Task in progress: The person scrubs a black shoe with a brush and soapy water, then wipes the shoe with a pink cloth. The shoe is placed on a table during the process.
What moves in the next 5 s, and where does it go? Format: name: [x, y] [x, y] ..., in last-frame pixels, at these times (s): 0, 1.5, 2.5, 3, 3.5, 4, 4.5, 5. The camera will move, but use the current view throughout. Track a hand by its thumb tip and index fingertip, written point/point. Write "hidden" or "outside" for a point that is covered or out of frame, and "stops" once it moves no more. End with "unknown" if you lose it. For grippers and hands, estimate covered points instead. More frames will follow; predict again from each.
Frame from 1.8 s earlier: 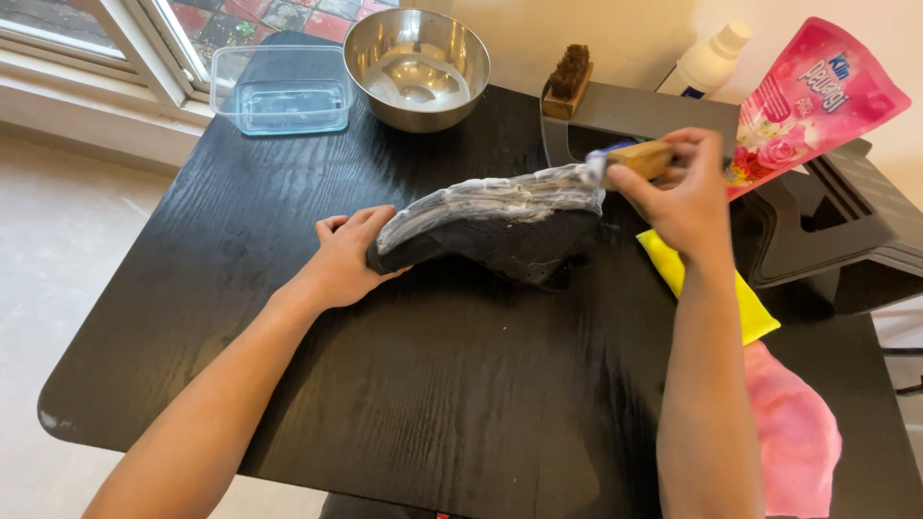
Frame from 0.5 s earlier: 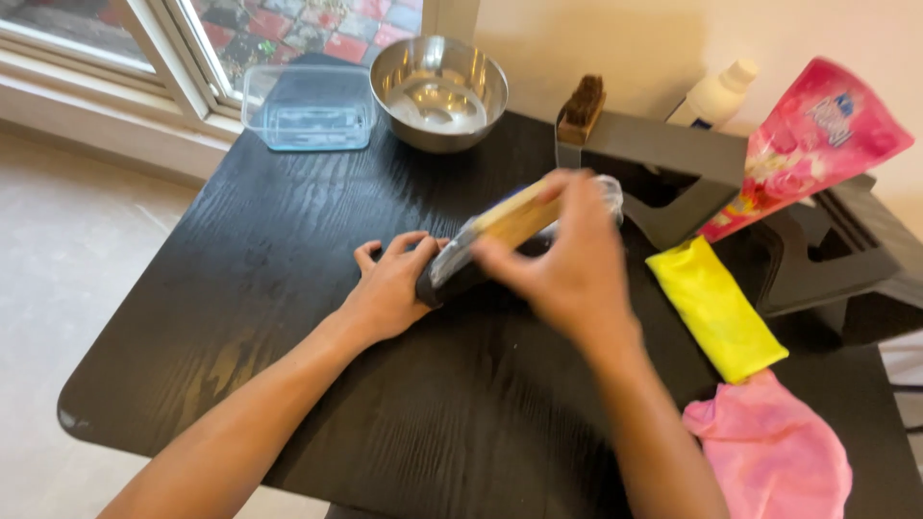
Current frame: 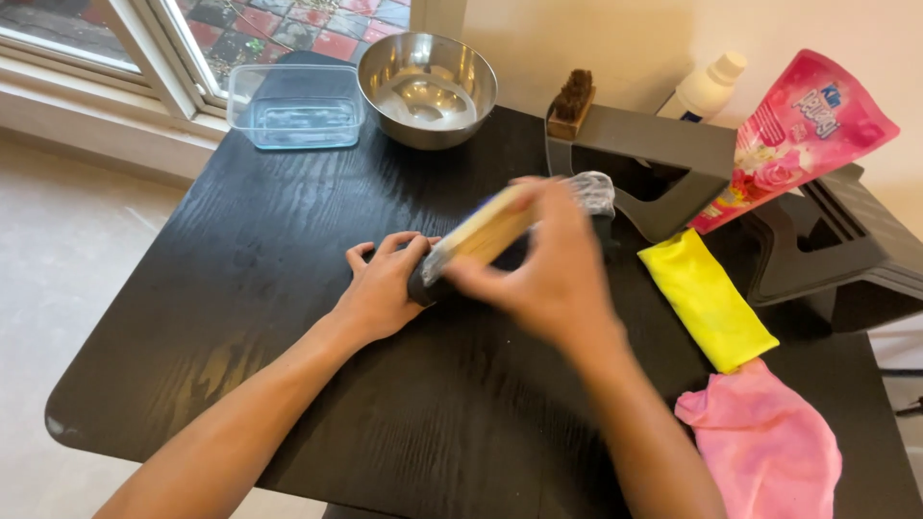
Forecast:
wooden brush with blue bristles: [482, 234] [661, 176] [602, 183] [436, 253] [273, 213] [282, 231] stops
pink cloth: [764, 444] [764, 444] [764, 444] [764, 444] [764, 444] [729, 443] [613, 424] [578, 450]
left hand: [432, 300]/[425, 267] [438, 287]/[425, 268] [412, 303]/[375, 184] [432, 313]/[420, 292] [263, 237]/[252, 220] [265, 268]/[222, 199] [550, 416]/[566, 384] [592, 481]/[609, 421]
right hand: [451, 270]/[513, 208] [631, 215]/[697, 189] [580, 246]/[685, 195] [414, 311]/[502, 309] [802, 404]/[848, 383] [762, 458]/[760, 443] [656, 439]/[672, 405] [607, 443]/[612, 412]

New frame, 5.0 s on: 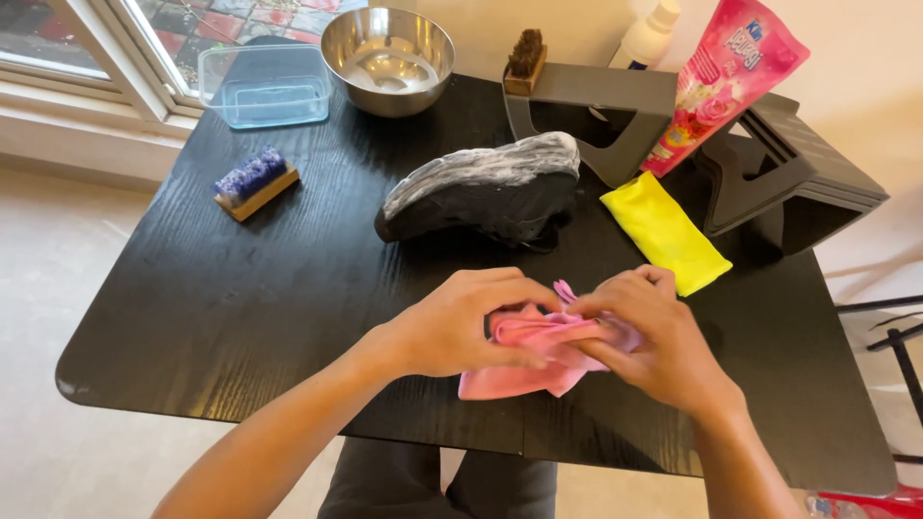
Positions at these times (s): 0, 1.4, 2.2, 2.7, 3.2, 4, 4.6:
pink cloth: [539, 346] [518, 328] [714, 255] [773, 204] [640, 325] [588, 332] [584, 307]
left hand: [549, 360]/[561, 312] [506, 267]/[534, 266] [657, 178]/[663, 190] [806, 32]/[736, 57] [584, 352]/[550, 331] [498, 382]/[517, 355] [542, 252]/[548, 253]
right hand: [567, 342]/[568, 312] [586, 337]/[587, 332] unknown

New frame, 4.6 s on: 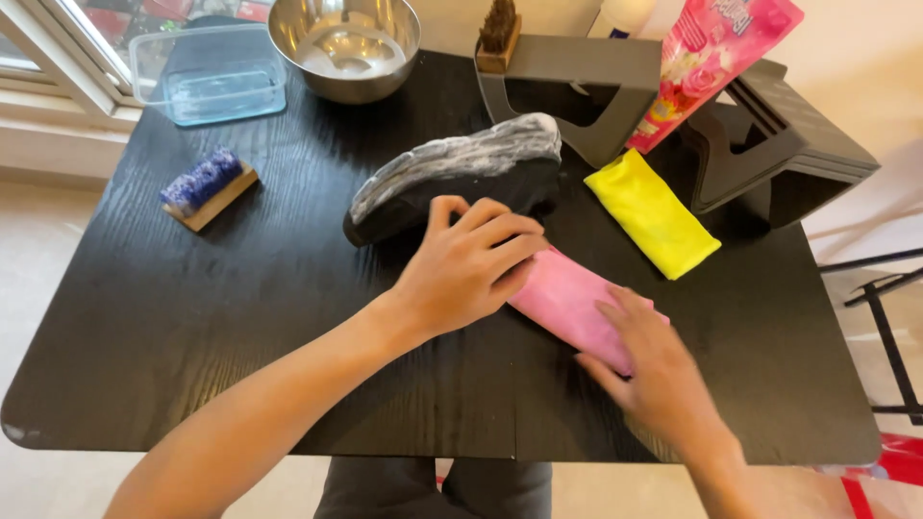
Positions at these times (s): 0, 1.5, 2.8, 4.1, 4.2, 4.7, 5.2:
black shoe: [459, 176] [446, 186] [442, 208] [428, 176] [426, 177] [437, 182] [435, 190]
pink cloth: [577, 306] [639, 58] [420, 159] [529, 173] [550, 178] [589, 209] [564, 208]
left hand: [531, 251]/[536, 252] [361, 187]/[347, 132] [357, 180]/[357, 154] [347, 167]/[345, 151] stops
right hand: [589, 359]/[603, 301] [646, 76]/[675, 98] [486, 146]/[410, 142] [584, 192]/[511, 173] [613, 203]/[545, 178] [601, 232]/[588, 216] [587, 237]/[584, 198]

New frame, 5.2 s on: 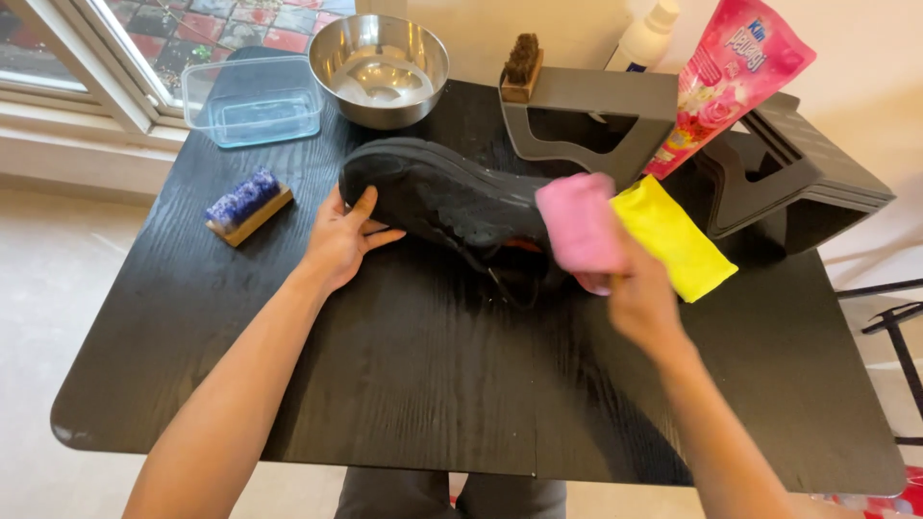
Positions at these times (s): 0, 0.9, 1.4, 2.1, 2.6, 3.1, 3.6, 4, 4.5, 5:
black shoe: [459, 209] [448, 201] [447, 175] [474, 235] [473, 247] [471, 238] [471, 236] [465, 246] [460, 237] [466, 238]
pink cloth: [583, 228] [574, 251] [621, 256] [468, 81] [369, 152] [415, 162] [541, 173] [365, 162] [517, 219] [655, 256]
left hand: [374, 182]/[373, 172] [355, 181]/[358, 168] [336, 177]/[344, 164] [375, 196]/[382, 174] [378, 193]/[380, 176] [378, 193]/[380, 183] [379, 196]/[385, 173] [380, 193]/[383, 178] stops
right hand: [605, 257]/[603, 219] [600, 273]/[586, 230] [655, 244]/[647, 229] [497, 78]/[427, 81] [391, 190]/[362, 140] [456, 179]/[427, 165] [564, 155]/[551, 163] [396, 167]/[363, 140] [548, 245]/[520, 226] [685, 219]/[683, 240]

